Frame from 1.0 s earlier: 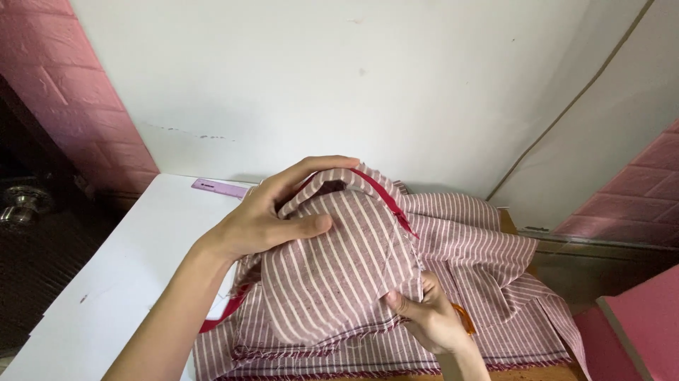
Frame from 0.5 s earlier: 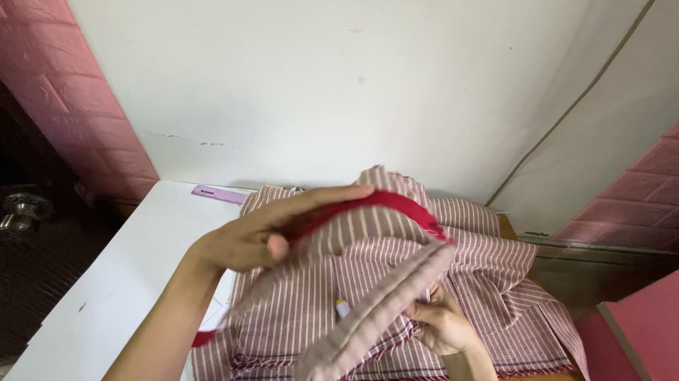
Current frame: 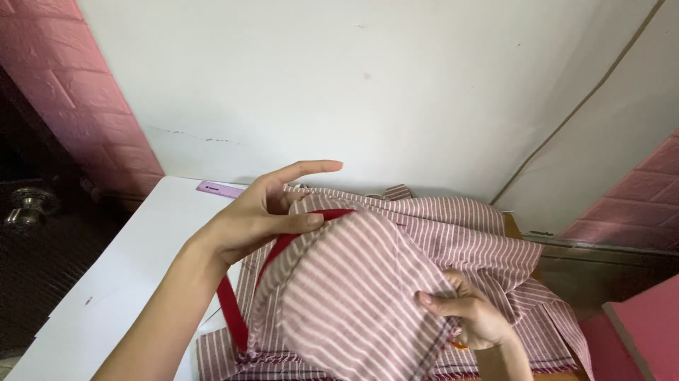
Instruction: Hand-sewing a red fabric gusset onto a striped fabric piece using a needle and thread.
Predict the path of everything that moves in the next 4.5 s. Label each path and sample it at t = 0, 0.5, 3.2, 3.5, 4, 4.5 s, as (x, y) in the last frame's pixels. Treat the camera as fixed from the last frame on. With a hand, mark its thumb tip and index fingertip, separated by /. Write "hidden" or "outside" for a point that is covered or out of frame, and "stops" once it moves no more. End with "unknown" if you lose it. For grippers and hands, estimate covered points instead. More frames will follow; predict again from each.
striped fabric piece with red zipper: (350, 288) (372, 287) (324, 265) (322, 270) (325, 271) (329, 278)
sewing needle with thread: hidden hidden hidden (365, 292) (364, 295) (375, 310)
left hand: (323, 221)/(339, 166) (299, 296)/(328, 203) (279, 284)/(303, 246) (282, 293)/(306, 256) (287, 297)/(308, 262) (300, 316)/(325, 288)
right hand: (426, 307)/(426, 287) (449, 297)/(438, 293) (436, 348)/(435, 324) (371, 318)/(366, 306) (369, 319)/(362, 319) (374, 330)/(368, 336)

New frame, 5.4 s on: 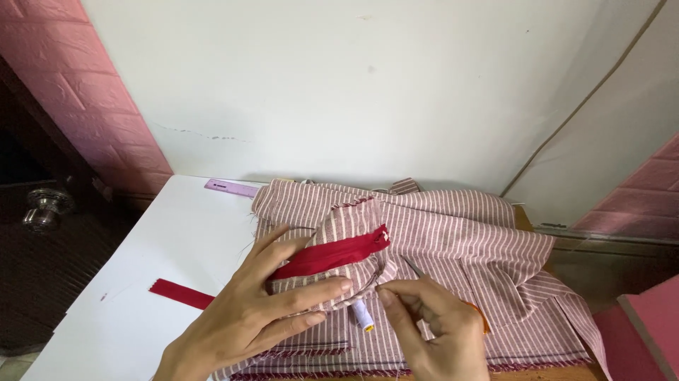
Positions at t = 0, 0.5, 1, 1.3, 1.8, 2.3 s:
striped fabric piece with red zipper: (334, 268) (340, 263) (345, 266) (347, 267) (350, 267) (361, 266)
left hand: (315, 314)/(342, 284) (311, 302)/(333, 271) (311, 298)/(333, 263) (313, 299)/(335, 262) (313, 293)/(335, 265) (329, 312)/(349, 276)
right hand: (383, 304)/(378, 295) (383, 304)/(377, 288) (389, 296)/(387, 287) (393, 295)/(389, 290) (392, 293)/(391, 287) (393, 287)/(419, 277)

